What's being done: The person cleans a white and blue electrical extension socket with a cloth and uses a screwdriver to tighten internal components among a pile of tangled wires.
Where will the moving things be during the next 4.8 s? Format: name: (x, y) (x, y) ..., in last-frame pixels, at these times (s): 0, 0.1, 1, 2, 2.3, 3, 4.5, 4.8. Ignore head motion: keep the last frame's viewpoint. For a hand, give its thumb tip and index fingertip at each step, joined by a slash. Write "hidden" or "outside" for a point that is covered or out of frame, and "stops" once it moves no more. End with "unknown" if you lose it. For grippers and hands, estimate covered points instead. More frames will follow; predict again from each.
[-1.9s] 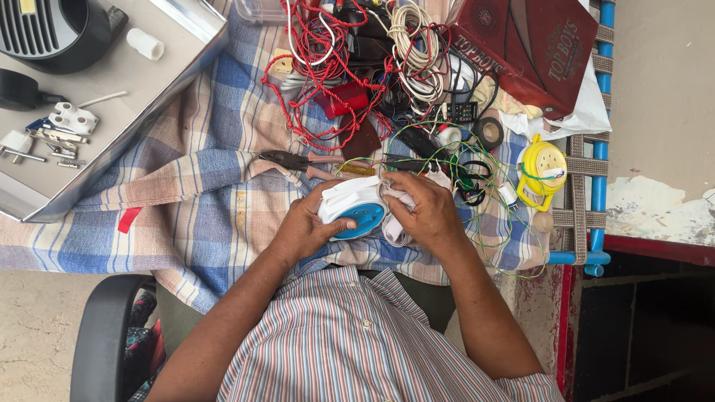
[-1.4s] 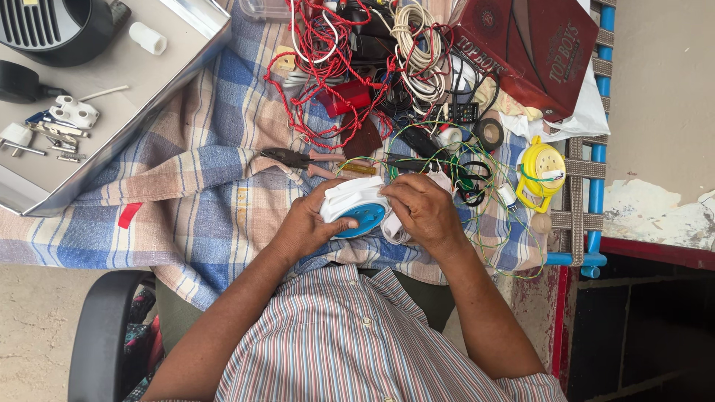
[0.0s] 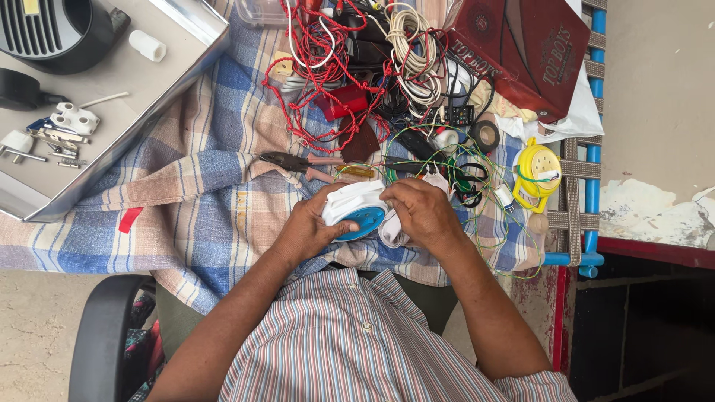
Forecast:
white cleaning cloth: (393, 227) (391, 228) (396, 227) (418, 199) (419, 197) (392, 223) (395, 225) (399, 231)
right hand: (389, 200)/(384, 196) (387, 200)/(383, 196) (397, 203)/(389, 193) (338, 226)/(325, 216) (342, 215)/(330, 208) (381, 188)/(382, 181) (394, 198)/(391, 194) (393, 201)/(387, 193)

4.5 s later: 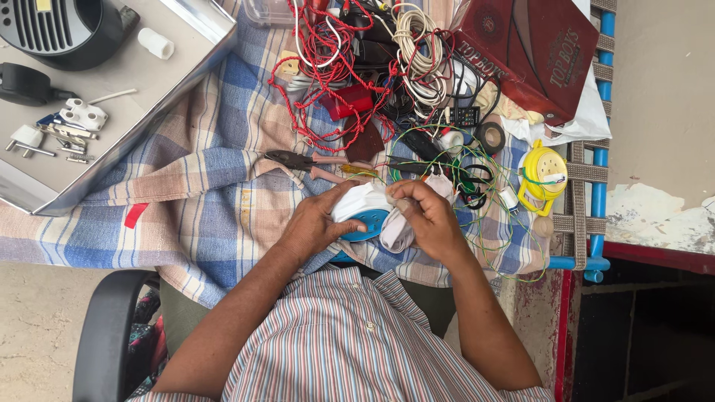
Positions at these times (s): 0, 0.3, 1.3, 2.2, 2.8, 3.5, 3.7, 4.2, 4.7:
right hand: (397, 201)/(394, 197) (395, 204)/(390, 195) (390, 203)/(391, 195) (384, 205)/(382, 200) (375, 210)/(373, 202) (385, 207)/(382, 201) (378, 207)/(375, 200) (391, 207)/(386, 201) (385, 207)/(382, 200)

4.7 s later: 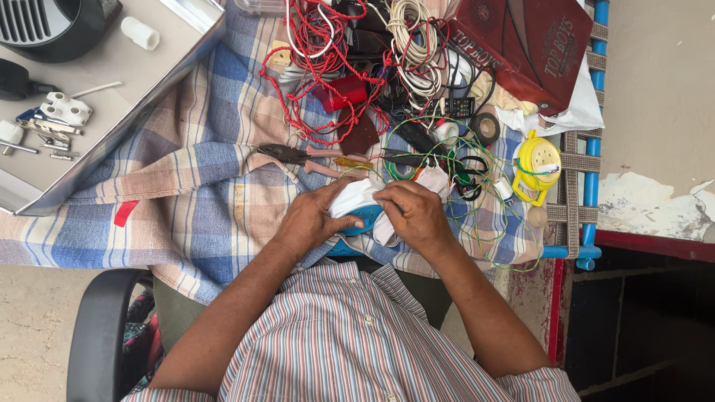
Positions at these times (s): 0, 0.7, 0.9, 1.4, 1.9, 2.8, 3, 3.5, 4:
white cleaning cloth: (384, 227) (391, 226) (382, 229) (403, 217) (395, 223) (398, 226) (392, 228) (394, 226) (397, 224)
right hand: (381, 201)/(378, 194) (393, 202)/(386, 195) (373, 202)/(370, 196) (415, 196)/(412, 186) (397, 199)/(390, 194) (399, 202)/(395, 195) (382, 196)/(380, 190) (389, 199)/(385, 193) (397, 198)/(391, 192)

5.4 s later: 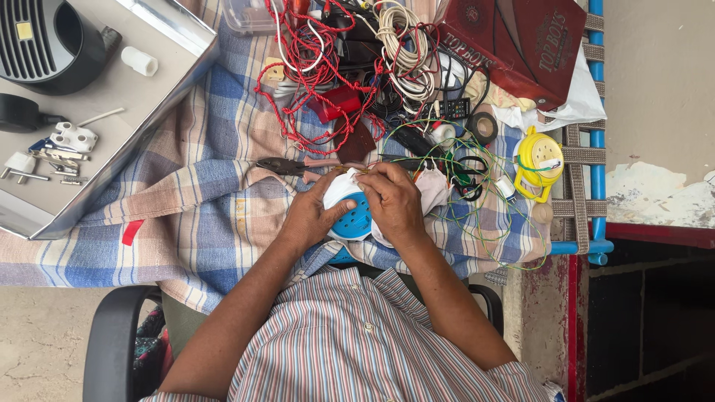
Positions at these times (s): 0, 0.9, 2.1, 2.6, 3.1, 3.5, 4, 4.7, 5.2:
white and blue round extension socket reel: (349, 209) (361, 209) (394, 201) (394, 201) (394, 201) (394, 201) (389, 209) (397, 217) (378, 209)
white cleaning cloth: (425, 195) (392, 221) (384, 232) (393, 221) (380, 224) (382, 225) (380, 225) (377, 235) (374, 227)
left hand: (355, 206)/(340, 169) (361, 206)/(335, 160) (368, 219)/(367, 220) (362, 221)/(351, 232) (358, 204)/(354, 197) (361, 189)/(354, 168) (351, 194)/(346, 185) (358, 220)/(354, 208) (329, 197)/(328, 188)
right hand: (363, 184)/(359, 175) (389, 187)/(393, 173) (377, 225)/(378, 207) (407, 198)/(400, 197) (381, 207)/(382, 201) (378, 189)/(378, 182) (417, 160)/(413, 150) (358, 185)/(351, 170) (402, 247)/(410, 220)

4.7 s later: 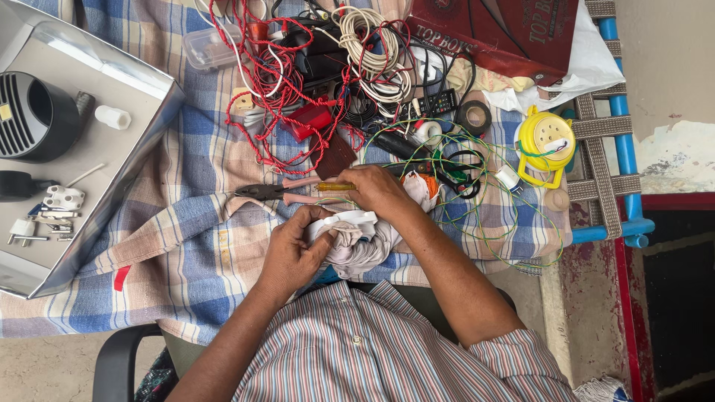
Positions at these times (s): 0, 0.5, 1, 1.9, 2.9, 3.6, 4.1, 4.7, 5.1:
white and blue round extension socket reel: (338, 236) (327, 227) (329, 227) (303, 224) (287, 217) (296, 215) (303, 215) (298, 221) (298, 220)
white cleaning cloth: (363, 243) (354, 237) (357, 239) (347, 230) (338, 229) (339, 229) (343, 229) stops
yellow-handled screwdriver: hidden hidden hidden (408, 218) (340, 217) (354, 229) (336, 212) (346, 207) (337, 213)
left hand: (334, 233)/(329, 221) (306, 212)/(306, 203) (305, 207)/(303, 198) (318, 200)/(317, 183) (331, 223)/(323, 193) (329, 225)/(322, 215) (328, 225)/(318, 210) (330, 226)/(306, 201) (330, 226)/(309, 198)
right hand: (344, 193)/(334, 179) (385, 255)/(390, 227) (394, 301)/(386, 295) (405, 230)/(401, 205) (345, 231)/(339, 213) (349, 234)/(347, 217) (355, 223)/(341, 208) (371, 217)/(346, 208) (358, 228)/(343, 212)

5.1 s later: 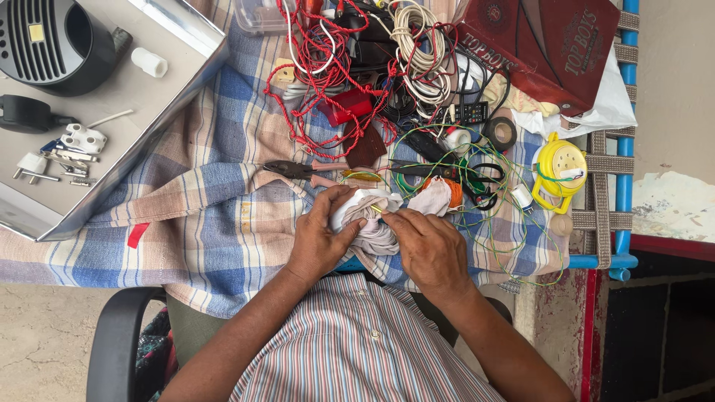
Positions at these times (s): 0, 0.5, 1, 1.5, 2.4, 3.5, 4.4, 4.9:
white and blue round extension socket reel: (364, 213) (372, 214) (371, 211) (370, 211) (366, 210) (369, 207) (389, 200) (395, 200)
white cleaning cloth: (377, 230) (379, 232) (379, 233) (373, 232) (373, 227) (380, 228) (398, 227) (404, 226)
yellow-handled screwdriver: (380, 211) (387, 220) (387, 209) (378, 214) (381, 211) (401, 218) (417, 207) (427, 213)
left hand: (362, 223)/(345, 191) (367, 226)/(365, 211) (365, 225)/(368, 211) (366, 223)/(367, 209) (370, 217)/(351, 194) (371, 217)/(354, 173) (396, 212)/(386, 168) (398, 217)/(391, 171)
right hand: (398, 228)/(387, 210) (393, 243)/(390, 226) (402, 230)/(394, 210) (385, 232)/(382, 214) (383, 231)/(384, 210) (406, 232)/(399, 210) (423, 224)/(419, 206) (432, 224)/(427, 205)

